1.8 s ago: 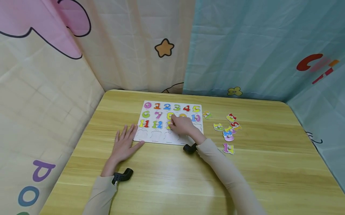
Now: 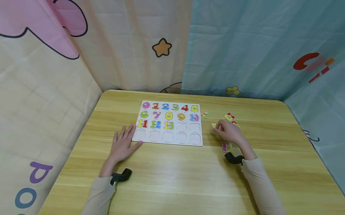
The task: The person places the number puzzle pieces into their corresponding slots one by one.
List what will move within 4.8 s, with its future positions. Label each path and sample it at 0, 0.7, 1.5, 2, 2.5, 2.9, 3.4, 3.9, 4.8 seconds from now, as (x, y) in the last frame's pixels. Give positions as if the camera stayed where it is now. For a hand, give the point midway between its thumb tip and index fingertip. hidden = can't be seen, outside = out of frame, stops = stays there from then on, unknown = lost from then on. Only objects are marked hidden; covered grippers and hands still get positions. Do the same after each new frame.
pink-yellow number 14 piece: (226, 148) (226, 147) (201, 138) (182, 126) stops
right hand: (214, 131) (227, 148) (201, 140) (182, 128) (181, 127) (181, 127) (194, 127) (224, 118) (234, 125)

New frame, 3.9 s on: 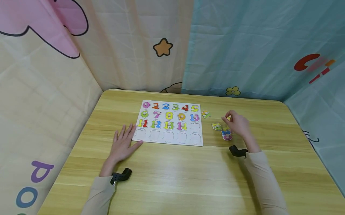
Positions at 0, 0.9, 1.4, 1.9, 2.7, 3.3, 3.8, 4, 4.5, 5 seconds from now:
orange-red number 15 piece: (234, 125) (233, 124) (229, 124) (200, 129) (193, 127) stops
right hand: (224, 118) (234, 125) (228, 126) (201, 128) (194, 128) (194, 128) (196, 120) (201, 111) (203, 114) (208, 115)

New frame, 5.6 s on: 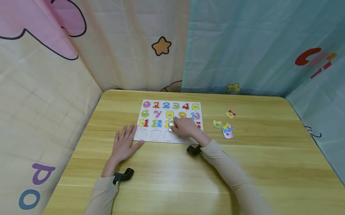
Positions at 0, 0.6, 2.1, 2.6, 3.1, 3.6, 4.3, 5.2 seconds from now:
green-orange number 16 piece: (172, 127) (141, 134) stops
yellow-pink number 17 piece: (228, 127) (228, 127) (228, 127) (228, 127) (228, 127) (228, 126) (228, 126) (214, 121)
right hand: (173, 127) (141, 133) (138, 134) (139, 134) (160, 134) (208, 123) (228, 128) (215, 121)

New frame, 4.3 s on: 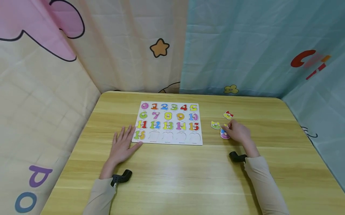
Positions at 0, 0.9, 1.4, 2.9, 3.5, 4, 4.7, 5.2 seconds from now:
yellow-pink number 17 piece: (226, 127) (212, 122) (184, 126) (152, 136) stops
right hand: (226, 129) (213, 122) (184, 127) (151, 136) (152, 136) (176, 119) (221, 110) (231, 113)

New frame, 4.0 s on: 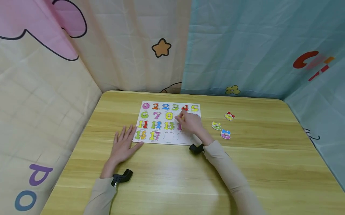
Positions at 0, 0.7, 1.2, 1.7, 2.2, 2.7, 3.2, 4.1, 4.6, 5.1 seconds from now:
red-yellow number 18 piece: (230, 115) hidden hidden hidden (225, 114) (201, 117) (176, 126) (167, 137) stops
right hand: (177, 119) (222, 111) (233, 114) (236, 116) (227, 115) (204, 118) (176, 128) (167, 137) (169, 139) (191, 127)

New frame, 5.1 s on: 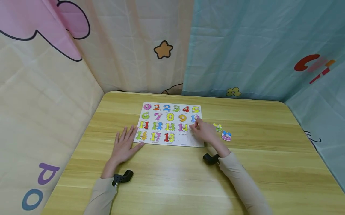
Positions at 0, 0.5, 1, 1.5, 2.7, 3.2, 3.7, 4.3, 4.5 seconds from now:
yellow-green number 19 piece: (218, 127) (218, 127) (216, 127) (214, 125) (182, 138) stops
right hand: (192, 128) (218, 124) (218, 128) (215, 126) (181, 138) (182, 140) (183, 141) (213, 130) (223, 132)

